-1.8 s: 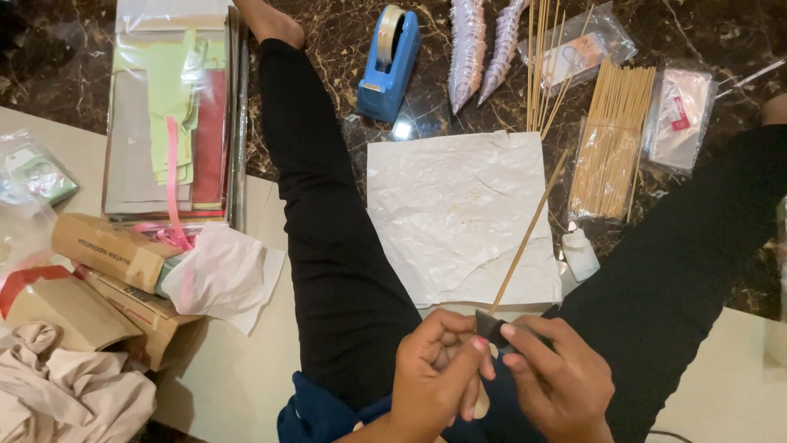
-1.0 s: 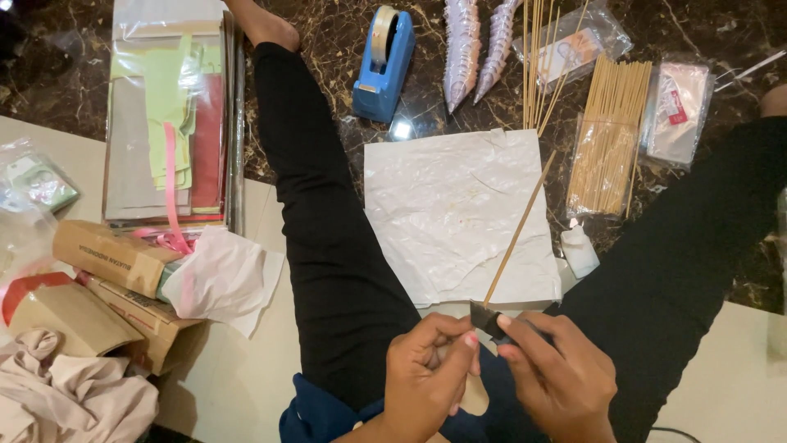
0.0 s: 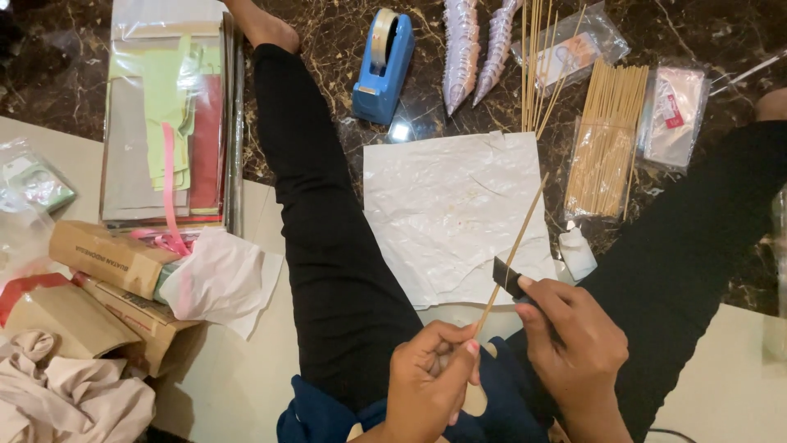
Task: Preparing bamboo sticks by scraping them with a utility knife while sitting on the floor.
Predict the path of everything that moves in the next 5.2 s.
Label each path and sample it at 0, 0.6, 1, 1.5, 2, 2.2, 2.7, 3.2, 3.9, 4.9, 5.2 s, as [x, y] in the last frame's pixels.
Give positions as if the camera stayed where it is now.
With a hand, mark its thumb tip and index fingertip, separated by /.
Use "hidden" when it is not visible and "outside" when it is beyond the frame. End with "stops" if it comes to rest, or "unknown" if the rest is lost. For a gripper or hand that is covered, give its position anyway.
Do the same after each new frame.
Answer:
black utility knife: [536, 304] [546, 276] [506, 335] [506, 340] [513, 328] [513, 328] [515, 327] [514, 330] [527, 315] [534, 307] [536, 299]
thin bamboo stick: [499, 282] [487, 281] [482, 266] [487, 270] [487, 275] [487, 278] [488, 280] [487, 277] [495, 284] stops
left hand: [473, 349]/[478, 342] [466, 335]/[470, 326] [463, 334]/[466, 323] [463, 340]/[465, 330] [464, 342]/[471, 329] [467, 342]/[471, 329] [466, 343]/[471, 331] [465, 340]/[470, 328] [467, 352]/[474, 341] stops
right hand: [518, 300]/[529, 282] [532, 275]/[539, 259] [505, 322]/[511, 303] [488, 339]/[494, 317] [492, 329]/[501, 309] [494, 327]/[502, 308] [496, 326]/[504, 307] [494, 330]/[501, 310] [509, 314]/[519, 295] [515, 304]/[527, 284] [514, 294]/[526, 275]

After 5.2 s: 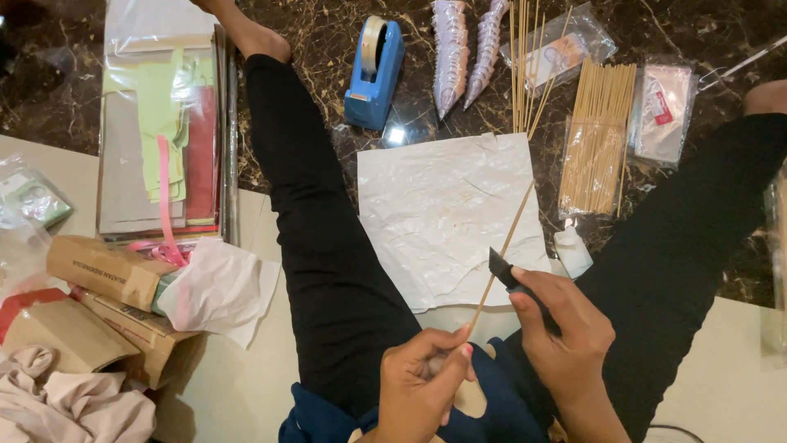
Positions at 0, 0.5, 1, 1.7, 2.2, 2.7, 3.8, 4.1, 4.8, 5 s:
black utility knife: [531, 298] [555, 258] [567, 276] [565, 272] [550, 259] [553, 295] [532, 343] [529, 353] stops
thin bamboo stick: [488, 288] [489, 296] [489, 296] [490, 299] [494, 294] [503, 296] [508, 285] [501, 290] [498, 287] [496, 285]
left hand: [467, 352]/[471, 344] [467, 353]/[470, 347] [464, 353]/[467, 341] [470, 364]/[470, 349] [472, 366]/[475, 358] [477, 367]/[479, 357] [480, 365]/[481, 336] [476, 362]/[477, 343] stops
right hand: [510, 294]/[520, 274] [538, 252]/[550, 236] [540, 261]/[538, 248] [531, 255]/[530, 257] [515, 250]/[519, 248] [502, 315]/[520, 279] [518, 356]/[519, 330] [510, 368]/[507, 345] [508, 360]/[508, 337] [506, 359]/[508, 337]

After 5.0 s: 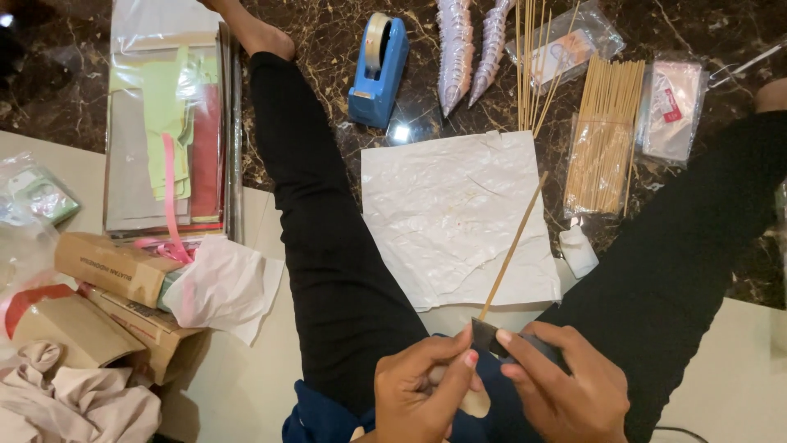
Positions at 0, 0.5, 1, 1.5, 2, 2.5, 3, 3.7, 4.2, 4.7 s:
black utility knife: [526, 348] [526, 347] [524, 345] [531, 332] [529, 317] [550, 281] [582, 270] [569, 259] [492, 240] [492, 277]
thin bamboo stick: [496, 285] [494, 285] [493, 286] [497, 289] [493, 291] [498, 306] [490, 304] [481, 299] [430, 286] [431, 206]
left hand: [475, 359]/[476, 345] [472, 358]/[477, 345] [471, 356]/[476, 346] [473, 364]/[480, 353] [474, 361]/[478, 353] [476, 371]/[481, 358] [472, 358]/[476, 345] [468, 352]/[466, 336] [429, 279]/[434, 256] [435, 194]/[432, 182]
right hand: [505, 359]/[507, 337] [505, 356]/[507, 334] [503, 356]/[505, 330] [507, 338]/[512, 313] [505, 320]/[511, 297] [532, 275]/[545, 248] [526, 265]/[562, 214] [536, 242]/[531, 245] [470, 249]/[469, 239] [455, 270]/[460, 255]

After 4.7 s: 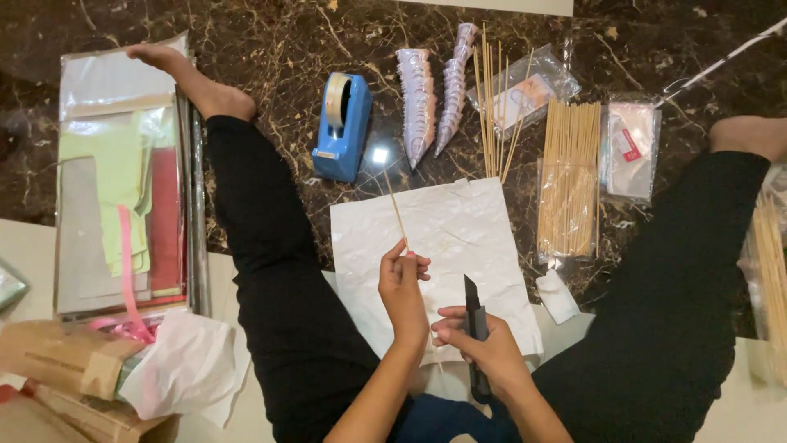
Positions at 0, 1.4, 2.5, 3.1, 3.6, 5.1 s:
black utility knife: [476, 337] [569, 242] [491, 263] [476, 342] [475, 302] [614, 166]
thin bamboo stick: [409, 255] [475, 127] stops
left hand: [411, 253]/[408, 239] [397, 245]/[401, 235] [393, 256]/[397, 244] [373, 250]/[375, 238] [352, 249]/[352, 238] [368, 243]/[372, 233]
right hand: [438, 332]/[441, 313] [545, 250]/[560, 247] [468, 270]/[477, 265] [456, 352]/[459, 329] [463, 321]/[467, 314] [598, 150]/[600, 150]

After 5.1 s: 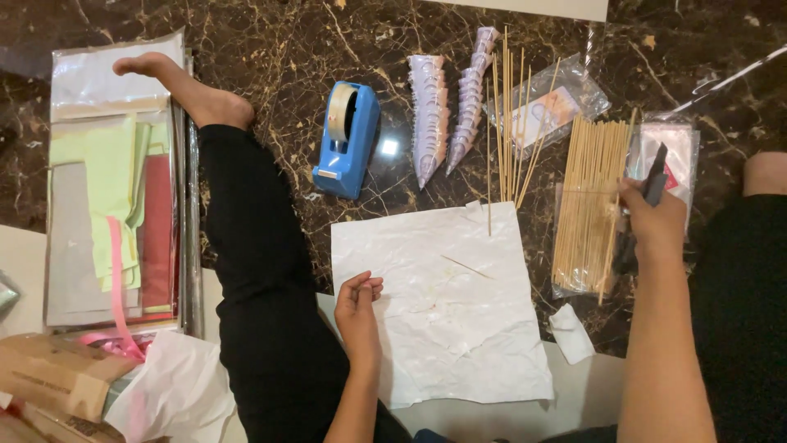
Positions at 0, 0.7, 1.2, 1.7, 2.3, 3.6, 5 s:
black utility knife: [643, 207] [598, 321] [627, 375] [650, 368] [551, 263] [600, 154] [748, 139]
thin bamboo stick: [617, 207] [548, 287] [569, 308] [595, 295] [519, 227] [484, 123] [484, 123]
left hand: [367, 287]/[372, 274] [499, 429]/[510, 421] outside outside [464, 366]/[469, 362] [446, 344]/[453, 334] [446, 345]/[457, 341]
right hand: [626, 188]/[627, 187] [567, 300]/[565, 284] [582, 359]/[584, 326] [602, 354]/[613, 321] [517, 236]/[518, 213] [582, 161]/[594, 156] [772, 62]/outside

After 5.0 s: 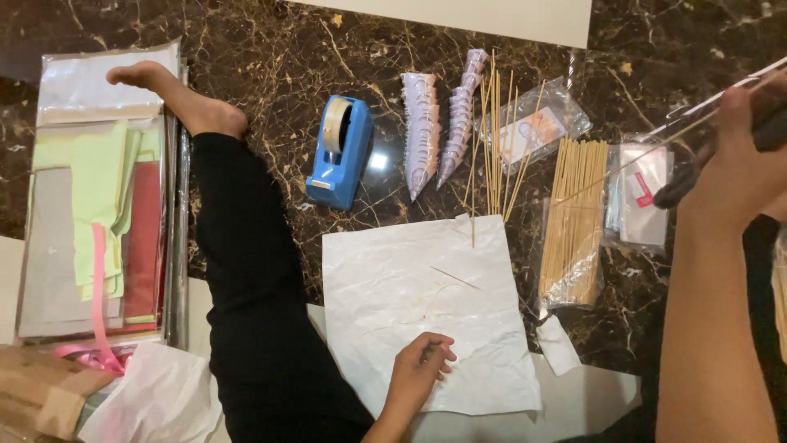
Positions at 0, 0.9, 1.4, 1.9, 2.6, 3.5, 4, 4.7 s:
black utility knife: [719, 160] outside outside outside [462, 371] [462, 373] [465, 370] [466, 354]
thin bamboo stick: [664, 143] outside outside outside [411, 440] [412, 437] [413, 434] [413, 429]
left hand: [442, 348]/[452, 345] [382, 417]/[419, 403] outside outside [428, 379]/[432, 366] stops
right hand: [738, 93]/[754, 92] outside outside outside/[516, 410] [452, 372]/[450, 358] [450, 374]/[448, 362] [451, 370]/[451, 357] [453, 352]/[455, 343]

